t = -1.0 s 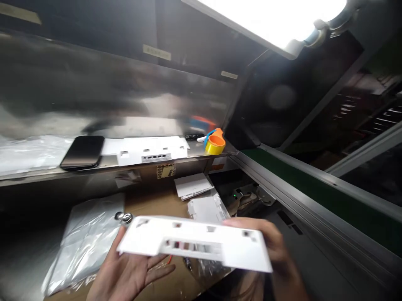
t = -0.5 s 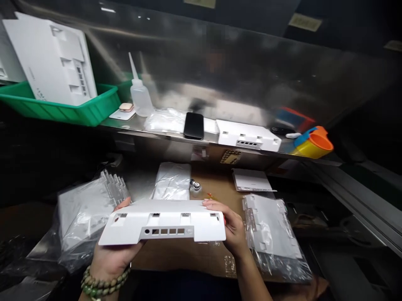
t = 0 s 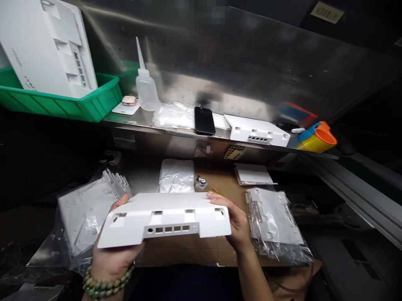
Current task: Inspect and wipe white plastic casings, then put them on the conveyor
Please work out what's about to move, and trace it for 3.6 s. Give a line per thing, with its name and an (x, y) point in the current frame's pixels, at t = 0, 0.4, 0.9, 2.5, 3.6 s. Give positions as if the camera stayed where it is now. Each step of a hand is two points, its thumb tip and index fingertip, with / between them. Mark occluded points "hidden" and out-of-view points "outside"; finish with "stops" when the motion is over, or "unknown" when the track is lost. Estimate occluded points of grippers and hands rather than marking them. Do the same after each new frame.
white plastic casing: (165, 219) (168, 222) (142, 223) (158, 225) (166, 216)
left hand: (128, 206)/(126, 198) (123, 200)/(138, 198) (57, 251)/(104, 195) (74, 257)/(109, 222) (143, 208)/(116, 182)
right hand: (217, 212)/(213, 203) (211, 217)/(208, 202) (213, 231)/(201, 213) (224, 233)/(213, 217) (217, 231)/(210, 215)

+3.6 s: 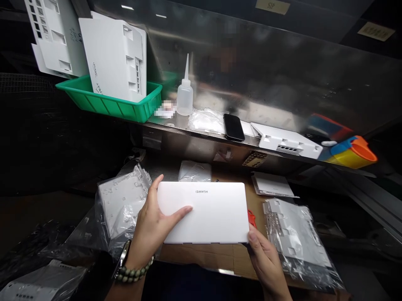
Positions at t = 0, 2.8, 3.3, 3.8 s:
white plastic casing: hidden outside (397, 262) (254, 219)
right hand: (249, 234)/(240, 218) outside outside (299, 221)/(305, 213)

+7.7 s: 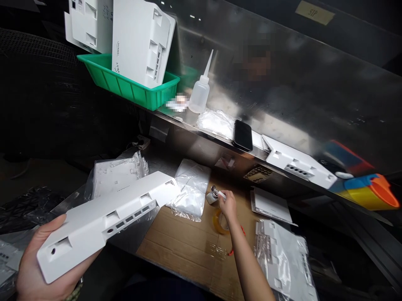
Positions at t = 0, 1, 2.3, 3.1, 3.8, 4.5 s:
white plastic casing: hidden (141, 215) (146, 206) (143, 213) (144, 214) (139, 210)
small white wiping cloth: (221, 195) (174, 210) (104, 269) (235, 212) (196, 209) (241, 202)
right hand: (219, 194)/(221, 193) (175, 216)/(173, 212) (114, 279)/(105, 271) (231, 217)/(237, 204) (202, 210)/(202, 205) (245, 202)/(240, 196)

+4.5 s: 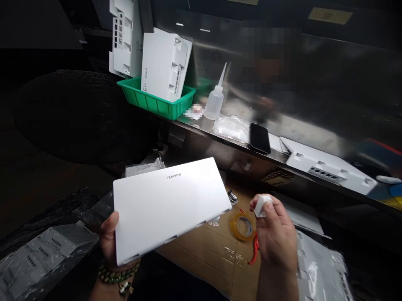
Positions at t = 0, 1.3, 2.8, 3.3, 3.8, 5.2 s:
white plastic casing: (170, 207) (185, 217) (204, 211) (192, 206) (180, 207) (204, 265)
small white wiping cloth: (262, 205) (253, 209) (267, 233) (177, 258) (162, 256) (279, 256)
left hand: (112, 211)/(115, 197) (167, 219)/(166, 209) (166, 194)/(183, 190) (180, 210)/(186, 184) (167, 214)/(169, 184) (183, 274)/(179, 230)
right hand: (267, 204)/(260, 199) (256, 211)/(255, 205) (273, 230)/(264, 224) (185, 263)/(182, 252) (176, 258)/(170, 251) (283, 260)/(281, 253)

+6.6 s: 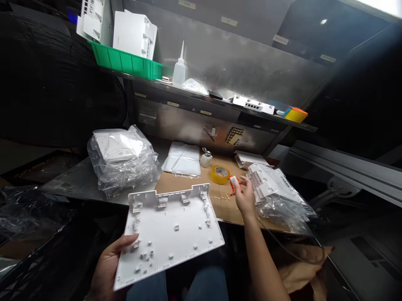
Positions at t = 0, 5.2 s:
white plastic casing: (170, 234) (223, 198)
small white wiping cloth: (234, 182) (228, 166)
left hand: (142, 243)/(145, 223) (194, 171)/(192, 171)
right hand: (235, 181)/(239, 178) (251, 195)/(242, 197)

